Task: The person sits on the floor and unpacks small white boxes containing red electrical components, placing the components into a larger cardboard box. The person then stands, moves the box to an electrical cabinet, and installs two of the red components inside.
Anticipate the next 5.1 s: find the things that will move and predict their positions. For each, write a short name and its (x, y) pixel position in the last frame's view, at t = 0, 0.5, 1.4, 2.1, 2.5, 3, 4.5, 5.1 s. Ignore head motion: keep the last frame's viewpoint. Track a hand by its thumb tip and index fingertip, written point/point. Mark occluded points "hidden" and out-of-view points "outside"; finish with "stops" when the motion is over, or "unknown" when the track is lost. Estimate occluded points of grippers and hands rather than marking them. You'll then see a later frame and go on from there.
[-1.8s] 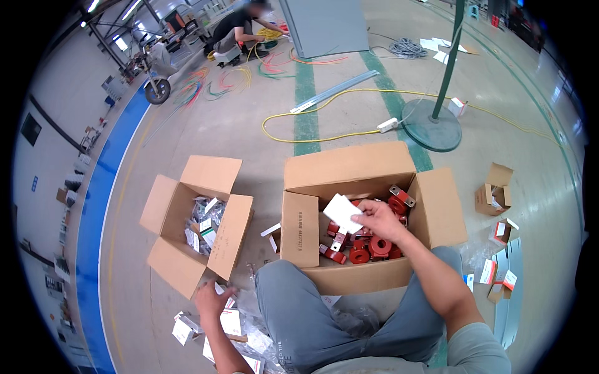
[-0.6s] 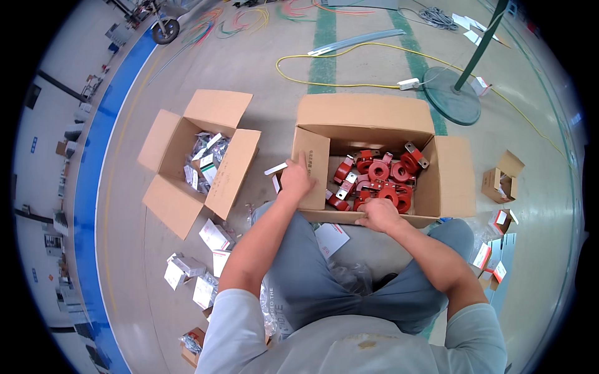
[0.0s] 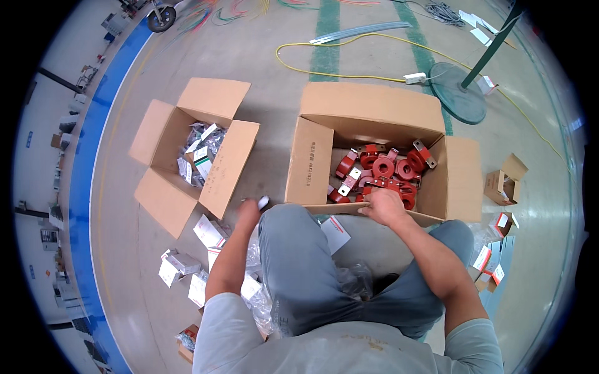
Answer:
large cardboard box of red components: (376, 162) (379, 167) (374, 170) (326, 116) (322, 143) stops
cardboard box of plastic bags: (197, 153) (199, 152) (200, 212) stops
small open white carton: (260, 203) (245, 232) hidden hidden hidden hidden hidden hidden
left hand: (259, 212)/(254, 207) (225, 181)/(207, 171) (281, 188)/(271, 177) (300, 195)/(293, 171) (312, 291)/(309, 278) (299, 366)/(289, 349) (199, 258)/(213, 266) (104, 222)/(104, 228)
right hand: (362, 212)/(369, 205) (360, 228)/(365, 212) (444, 175)/(458, 170) (355, 150)/(357, 154) (362, 150)/(373, 159) (489, 373)/(487, 373) (411, 26)/(422, 31) outside

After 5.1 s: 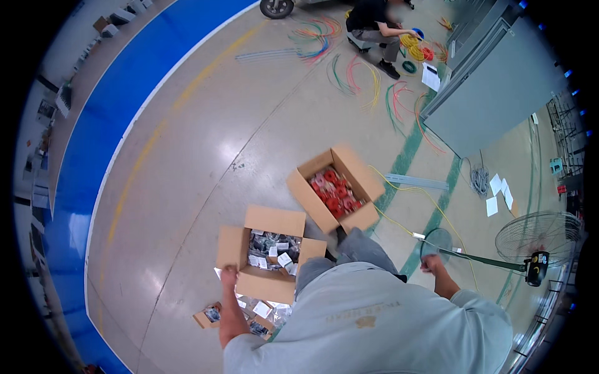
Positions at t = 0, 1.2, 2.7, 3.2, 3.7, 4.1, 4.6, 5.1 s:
left hand: (237, 267)/(233, 267) (262, 218)/(263, 222) (177, 110)/(177, 114) (164, 134)/(164, 138) (143, 56)/(145, 58) (176, 31)/(177, 31) (158, 67)/(158, 69) (170, 63)/(170, 65)
right hand: (420, 257)/(420, 260) (320, 112)/(324, 115) (238, 40)/(242, 43) (216, 42)/(221, 44) (272, 61)/(270, 63) (232, 47)/(234, 51) (211, 22)/(214, 24) (216, 15)/(219, 17)

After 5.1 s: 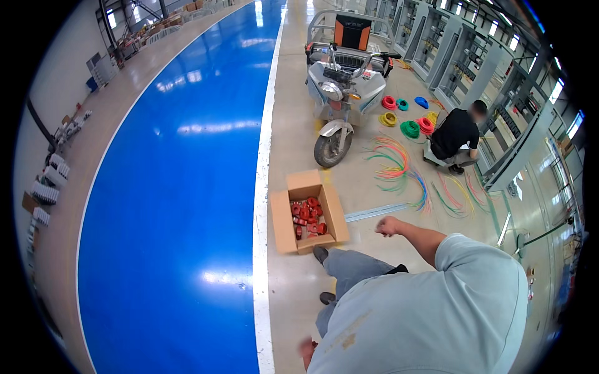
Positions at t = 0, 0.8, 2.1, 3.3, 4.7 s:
left hand: (311, 336)/(312, 337) (219, 305)/(219, 307) (179, 180)/(178, 183) (196, 144)/(196, 147) (257, 51)/(257, 54)
right hand: (375, 233)/(379, 234) (281, 220)/(283, 221) (296, 174)/(300, 179) (264, 103)/(267, 108) (304, 39)/(310, 41)

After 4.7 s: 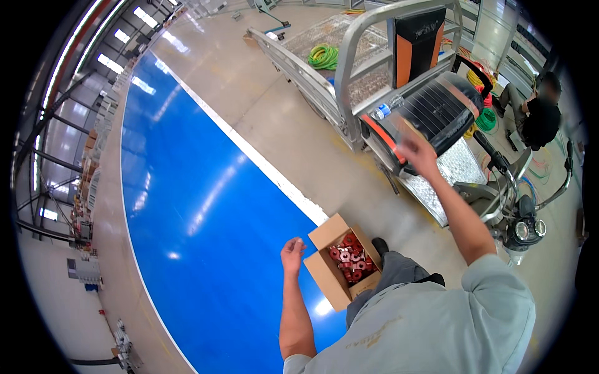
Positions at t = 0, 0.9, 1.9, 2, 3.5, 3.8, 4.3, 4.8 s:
left hand: (299, 241)/(299, 240) (298, 294)/(298, 296) (226, 233)/(229, 235) (222, 229)/(225, 232) (197, 111)/(198, 115) (195, 111)/(196, 113) (199, 93)/(201, 96) (205, 86)/(206, 89)
right hand: (400, 152)/(405, 141) (326, 74)/(330, 62) (281, 57)/(288, 46) (281, 55)/(289, 44) (269, 39)/(277, 36) (275, 42)/(282, 38) (277, 44)/(281, 40) (275, 51)/(283, 44)

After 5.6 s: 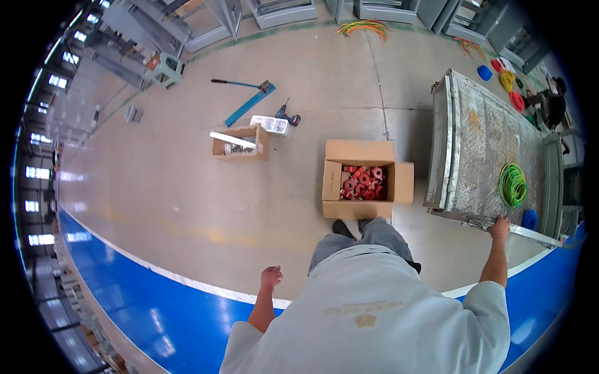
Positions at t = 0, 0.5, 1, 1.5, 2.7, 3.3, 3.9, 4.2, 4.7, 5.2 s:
large cardboard box of red components: (362, 181) (362, 181) (362, 181) (362, 181) (310, 40) (314, 50) stops
red ring component with metal base: hidden hidden hidden hidden hidden (334, 63) (324, 54) (310, 41) (302, 54) (302, 50)
red ring component with metal base: hidden hidden hidden hidden hidden hidden hidden hidden (325, 61) (311, 52)
left hand: (279, 265)/(279, 267) (296, 173)/(292, 175) (290, 142)/(288, 147) (287, 149)/(287, 154) (303, 65)/(302, 68) (311, 61)/(310, 63) (315, 56)/(314, 61) (310, 39)/(305, 49) (294, 54)/(308, 55) (293, 51)/(308, 52)
right hand: (490, 229)/(499, 216) (489, 243)/(493, 238) (482, 253)/(483, 248) (439, 118)/(445, 120) (327, 48)/(331, 47) (331, 61)/(331, 59) (328, 50)/(325, 50) (314, 36)/(311, 40) (322, 62)/(323, 58) (311, 48)/(315, 53)

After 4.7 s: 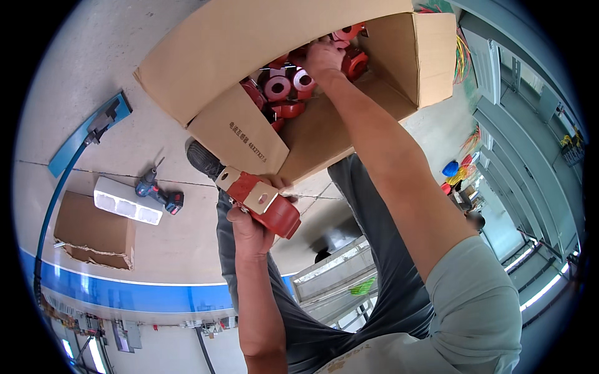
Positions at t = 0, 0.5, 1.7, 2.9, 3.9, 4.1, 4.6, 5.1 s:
red ring component with metal base: (246, 189) (259, 208) (201, 352) hidden hidden hidden hidden hidden
red ring component with metal base: (279, 216) (303, 224) (235, 352) hidden hidden hidden hidden hidden
red ring component with metal base: (307, 56) (286, 174) (453, 265) hidden hidden hidden hidden hidden
left hand: (216, 219)/(270, 189) (220, 211)/(277, 193) (176, 338)/(206, 355) unknown
right hand: (296, 61)/(309, 40) (301, 199)/(297, 175) (485, 263)/(462, 239) unknown

